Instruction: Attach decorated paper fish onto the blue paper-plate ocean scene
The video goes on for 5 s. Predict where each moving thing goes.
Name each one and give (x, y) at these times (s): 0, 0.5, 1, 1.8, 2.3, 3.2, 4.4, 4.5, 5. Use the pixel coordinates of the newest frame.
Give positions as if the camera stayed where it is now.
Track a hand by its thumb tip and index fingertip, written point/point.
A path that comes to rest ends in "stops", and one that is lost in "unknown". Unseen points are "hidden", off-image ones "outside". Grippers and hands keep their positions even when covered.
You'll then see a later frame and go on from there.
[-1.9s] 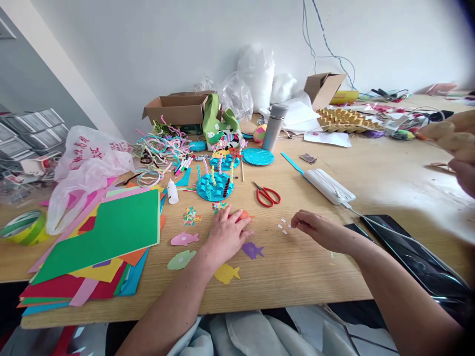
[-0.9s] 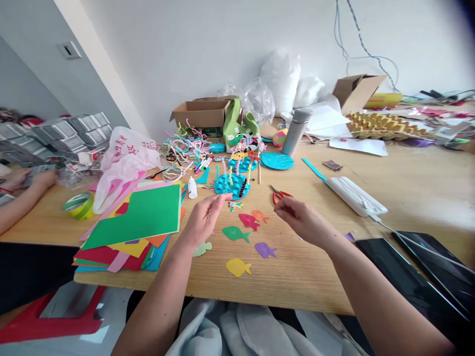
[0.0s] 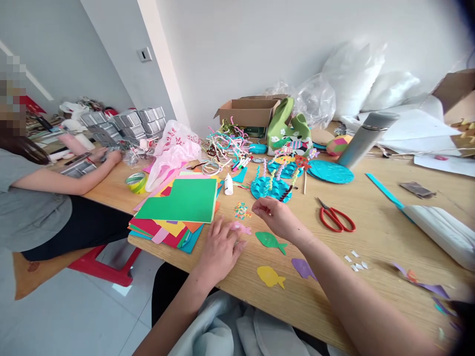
right hand: (255, 209)/(253, 213) (250, 219)/(246, 224) (251, 225)/(247, 229) stops

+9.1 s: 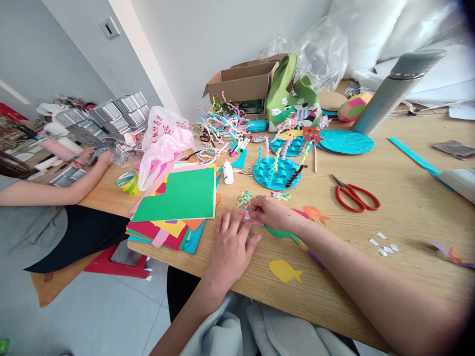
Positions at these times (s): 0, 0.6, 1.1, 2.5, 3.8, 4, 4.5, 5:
right hand: (256, 215)/(254, 219) (255, 215)/(254, 218) (255, 214)/(254, 218) (261, 217)/(257, 220) (259, 216)/(255, 218) (258, 216)/(255, 218) (255, 214)/(253, 217) (255, 207)/(251, 208)

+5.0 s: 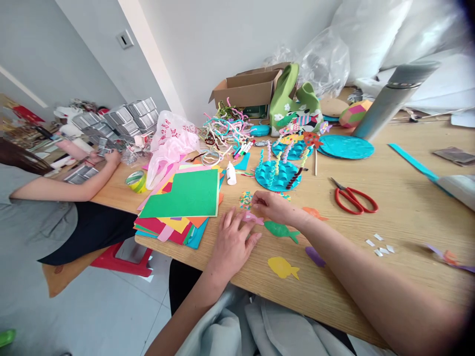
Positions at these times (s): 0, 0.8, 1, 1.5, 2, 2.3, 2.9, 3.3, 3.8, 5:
small white tape backing piece: (249, 215) (246, 214) (246, 214) (246, 214) (250, 203) (328, 209) (402, 253) (406, 254) (406, 260) (407, 261)
left hand: (258, 234)/(259, 222) (259, 236)/(257, 225) (258, 235)/(256, 225) (259, 235)/(256, 227) (258, 235)/(258, 225) (256, 234)/(259, 223) (255, 233)/(250, 216) (252, 232)/(249, 218) (251, 231)/(248, 217) (250, 230)/(251, 219)
right hand: (256, 207)/(252, 208) (251, 220)/(252, 221) (252, 219)/(252, 221) (250, 219)/(253, 221) (250, 203)/(252, 207) (335, 208)/(328, 215) (420, 262)/(398, 256) (419, 262)/(405, 258) (418, 261)/(412, 264) (447, 269)/(441, 260)

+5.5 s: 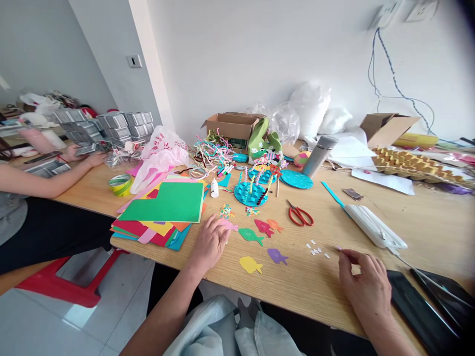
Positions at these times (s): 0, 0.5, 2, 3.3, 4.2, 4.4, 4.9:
left hand: (229, 231)/(232, 229) (213, 222)/(219, 219) (222, 262)/(222, 246) stops
right hand: (342, 256)/(342, 254) (341, 256)/(341, 254) (229, 230)/(225, 234) (228, 237)/(223, 243) stops

